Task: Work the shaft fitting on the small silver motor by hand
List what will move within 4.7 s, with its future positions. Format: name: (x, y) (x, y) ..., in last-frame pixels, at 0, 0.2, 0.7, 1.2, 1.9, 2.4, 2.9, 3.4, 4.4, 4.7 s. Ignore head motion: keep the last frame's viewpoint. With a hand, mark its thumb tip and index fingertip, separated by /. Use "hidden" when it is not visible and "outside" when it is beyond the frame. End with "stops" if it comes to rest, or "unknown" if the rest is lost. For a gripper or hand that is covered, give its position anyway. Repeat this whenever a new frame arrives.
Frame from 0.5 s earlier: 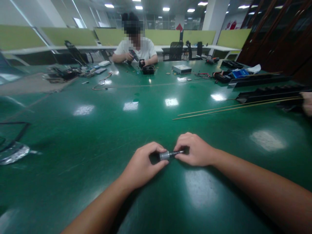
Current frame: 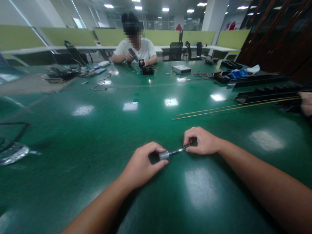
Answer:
small dark shaft fitting: (186, 147) (185, 148) (172, 154) (173, 154) (174, 154) (177, 151) (186, 144) (171, 155) stops
left hand: (166, 161)/(166, 156) (166, 161)/(165, 156) (170, 155)/(170, 156) (169, 158)/(169, 153) (169, 158)/(169, 154) (168, 157)/(167, 154) (166, 159)/(164, 154) (168, 160)/(168, 156) (169, 156)/(167, 156) (169, 157)/(167, 156)
right hand: (187, 151)/(187, 149) (186, 152)/(186, 150) (174, 158)/(173, 155) (174, 157)/(172, 155) (177, 157)/(177, 155) (179, 154)/(179, 153) (186, 147)/(186, 146) (173, 158)/(173, 155) stops

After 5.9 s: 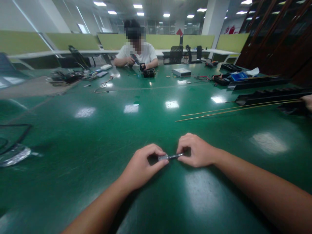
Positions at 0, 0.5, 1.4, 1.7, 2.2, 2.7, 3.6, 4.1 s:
small dark shaft fitting: (178, 155) (180, 154) (184, 153) (171, 158) (170, 156) (172, 156) (177, 156) (180, 155)
right hand: (180, 159)/(180, 158) (182, 158)/(182, 156) (185, 155)/(185, 154) (173, 161)/(174, 159) (171, 160)/(171, 157) (175, 160)/(175, 158) (179, 160)/(180, 158) (181, 159)/(182, 157)

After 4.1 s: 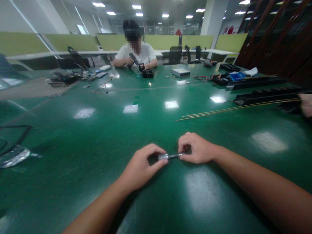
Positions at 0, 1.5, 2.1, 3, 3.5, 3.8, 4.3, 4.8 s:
small dark shaft fitting: (179, 155) (180, 154) (169, 156) (174, 155) (177, 155) (179, 154) (184, 149) (171, 156)
right hand: (181, 159)/(182, 157) (178, 160)/(180, 156) (170, 160)/(171, 158) (175, 160)/(177, 158) (179, 158)/(180, 158) (180, 158)/(181, 156) (184, 153)/(185, 151) (173, 160)/(173, 157)

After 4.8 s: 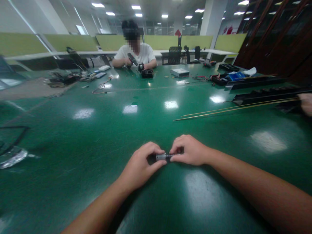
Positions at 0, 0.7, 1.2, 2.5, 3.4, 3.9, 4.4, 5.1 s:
small dark shaft fitting: (170, 157) (168, 156) (169, 158) (182, 150) (168, 157) (168, 157) (169, 159) (170, 154)
right hand: (171, 161)/(172, 158) (169, 161)/(169, 159) (172, 161)/(173, 159) (182, 155)/(183, 152) (169, 161)/(170, 159) (169, 162)/(169, 159) (170, 163)/(170, 160) (173, 157)/(172, 155)

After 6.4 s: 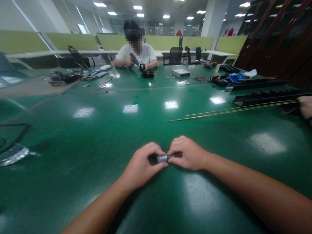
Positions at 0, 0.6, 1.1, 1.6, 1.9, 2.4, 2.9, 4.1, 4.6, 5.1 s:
small dark shaft fitting: (169, 157) (169, 157) (169, 158) (171, 157) (173, 154) (180, 152) (179, 152) (169, 157) (170, 157) (173, 155)
right hand: (169, 161)/(169, 159) (169, 162)/(169, 160) (171, 162)/(171, 160) (173, 162)/(174, 160) (174, 157)/(174, 155) (180, 156)/(180, 154) (178, 158)/(177, 155) (171, 161)/(170, 159) (172, 161)/(172, 158) (174, 160)/(175, 158)

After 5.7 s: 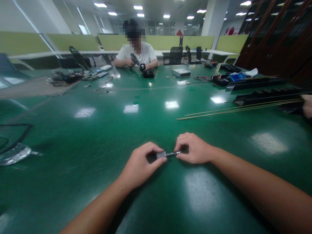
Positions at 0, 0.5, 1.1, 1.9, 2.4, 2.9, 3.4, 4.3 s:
small dark shaft fitting: (176, 153) (182, 146) (175, 152) (169, 155) (169, 155) (173, 154) (178, 153) (169, 155)
right hand: (178, 156)/(178, 155) (184, 150)/(183, 149) (176, 157)/(176, 155) (171, 160)/(169, 157) (174, 159)/(171, 157) (175, 158)/(175, 157) (180, 156)/(180, 155) (173, 159)/(171, 156)

